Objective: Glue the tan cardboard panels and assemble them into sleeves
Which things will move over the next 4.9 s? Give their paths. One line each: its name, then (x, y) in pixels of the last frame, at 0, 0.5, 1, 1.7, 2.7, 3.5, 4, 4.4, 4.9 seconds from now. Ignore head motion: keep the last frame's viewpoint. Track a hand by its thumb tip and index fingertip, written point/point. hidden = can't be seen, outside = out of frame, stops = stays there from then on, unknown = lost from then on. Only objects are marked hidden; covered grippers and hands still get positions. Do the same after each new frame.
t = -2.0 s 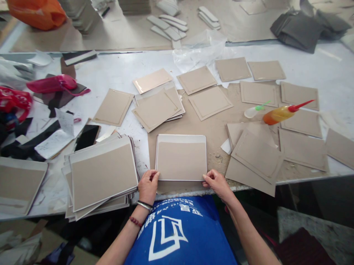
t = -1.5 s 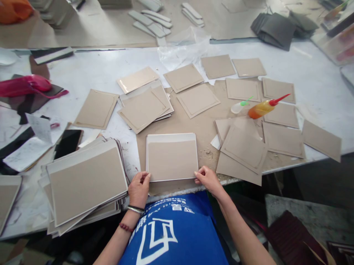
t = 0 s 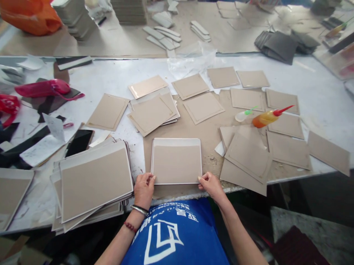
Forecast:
left hand: (154, 177)/(154, 177) (154, 179)/(163, 170) (154, 178)/(163, 170) (166, 178)/(165, 167) unknown
right hand: (199, 178)/(202, 180) (199, 177)/(202, 180) (199, 177)/(202, 181) (199, 177)/(202, 181) (176, 165)/(173, 150) unknown

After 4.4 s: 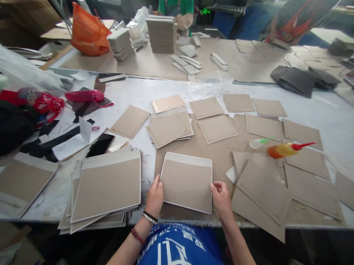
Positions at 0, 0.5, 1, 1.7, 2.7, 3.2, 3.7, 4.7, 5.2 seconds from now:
grey board with tan panel glued on: (186, 182) (191, 185) (194, 190) (194, 188) (192, 186) (190, 182) (192, 186) (209, 168) (191, 168)
left hand: (160, 182)/(160, 175) (164, 182)/(160, 178) (173, 188)/(174, 183) (172, 185)/(173, 183) (175, 184)/(174, 181) (175, 182)/(174, 179) (178, 184)/(176, 181) (185, 165)/(183, 164) (170, 188)/(172, 186)
right hand: (212, 183)/(213, 182) (216, 187)/(212, 184) (224, 194)/(216, 189) (221, 191)/(214, 187) (219, 187)/(213, 184) (216, 183)/(211, 181) (218, 188)/(213, 183) (235, 169)/(226, 166) unknown

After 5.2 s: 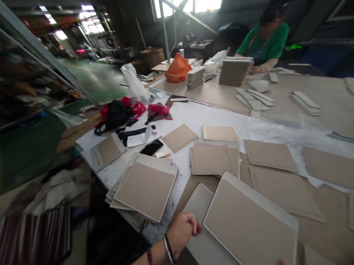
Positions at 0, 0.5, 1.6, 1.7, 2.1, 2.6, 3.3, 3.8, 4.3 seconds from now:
grey board with tan panel glued on: (224, 223) (203, 206) (149, 182) stops
tan cardboard panel: (211, 160) (211, 160) (211, 160) (211, 160) (212, 160) (231, 188) (276, 224) (224, 240) (209, 237)
grey backing board: (198, 213) (198, 213) (198, 213) (198, 213) (198, 213) (198, 213) (211, 243) (207, 235) (213, 231)
left hand: (193, 232)/(196, 231) (128, 197)/(126, 187) (194, 180)/(193, 179) (194, 175)/(194, 175) (198, 174)/(196, 174) (213, 195)/(207, 194) (201, 231)/(200, 224) (189, 234)/(189, 224) (181, 224)/(180, 214)

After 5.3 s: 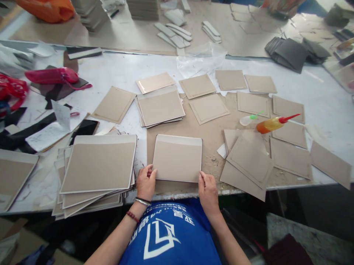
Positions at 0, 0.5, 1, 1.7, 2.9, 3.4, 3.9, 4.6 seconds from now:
left hand: (155, 170)/(153, 166) (155, 169)/(154, 166) (155, 170)/(153, 166) (153, 170)/(153, 167) (161, 165)/(158, 164) stops
right hand: (200, 178)/(198, 173) (202, 175)/(198, 169) (203, 175)/(200, 169) (204, 174)/(201, 169) (202, 168)/(203, 165) (202, 168)/(203, 165) (210, 164)/(208, 162) (176, 158)/(177, 144)

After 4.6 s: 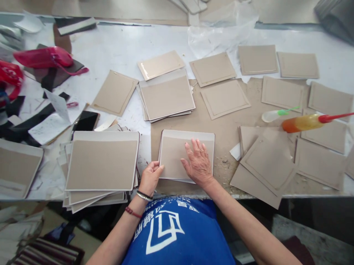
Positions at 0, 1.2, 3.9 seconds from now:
tan cardboard panel: (186, 159) (183, 160) (117, 147)
tan cardboard panel: (269, 161) (269, 161) (273, 167)
grey backing board: (186, 155) (183, 157) (118, 144)
left hand: (165, 165)/(162, 163) (169, 174)/(164, 167) (173, 172)/(170, 162)
right hand: (182, 159)/(184, 144) (224, 166)/(218, 162) (320, 176)/(319, 180)

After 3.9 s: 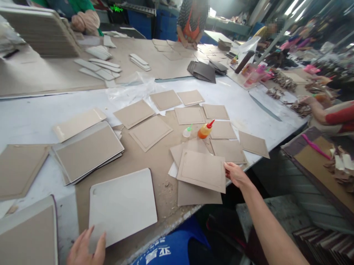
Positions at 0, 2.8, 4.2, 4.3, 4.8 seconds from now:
tan cardboard panel: (201, 170) (129, 207) (125, 209) stops
right hand: (222, 163)/(224, 166) (156, 201)/(159, 203) (149, 199)/(154, 201) stops

